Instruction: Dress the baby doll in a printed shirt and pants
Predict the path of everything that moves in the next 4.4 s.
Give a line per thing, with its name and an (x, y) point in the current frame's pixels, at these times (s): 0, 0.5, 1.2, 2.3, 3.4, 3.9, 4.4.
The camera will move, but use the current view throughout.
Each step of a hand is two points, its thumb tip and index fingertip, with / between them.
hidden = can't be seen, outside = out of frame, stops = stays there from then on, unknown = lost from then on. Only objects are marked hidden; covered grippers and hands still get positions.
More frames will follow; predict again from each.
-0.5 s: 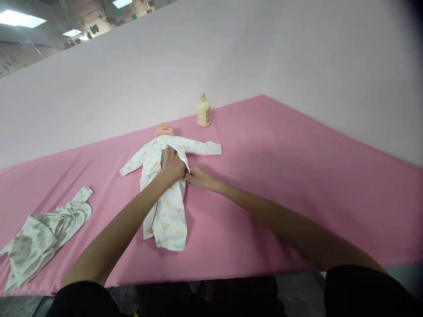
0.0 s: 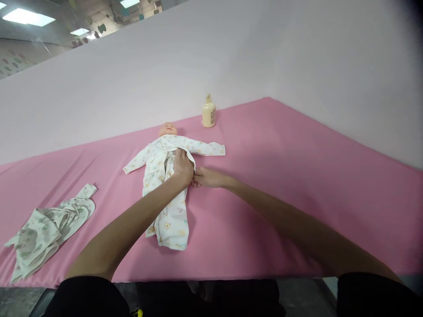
white printed baby shirt: (172, 145) (171, 146) (170, 148) (160, 149) (161, 147) (160, 147) (157, 148)
white printed baby pants: (171, 207) (170, 207) (169, 207) (163, 202) stops
right hand: (193, 179)/(194, 185) (186, 185)/(197, 191) (190, 177)/(197, 185) (180, 149)/(179, 147) (170, 153)/(172, 154) (172, 148)/(174, 154) (161, 155)/(165, 155)

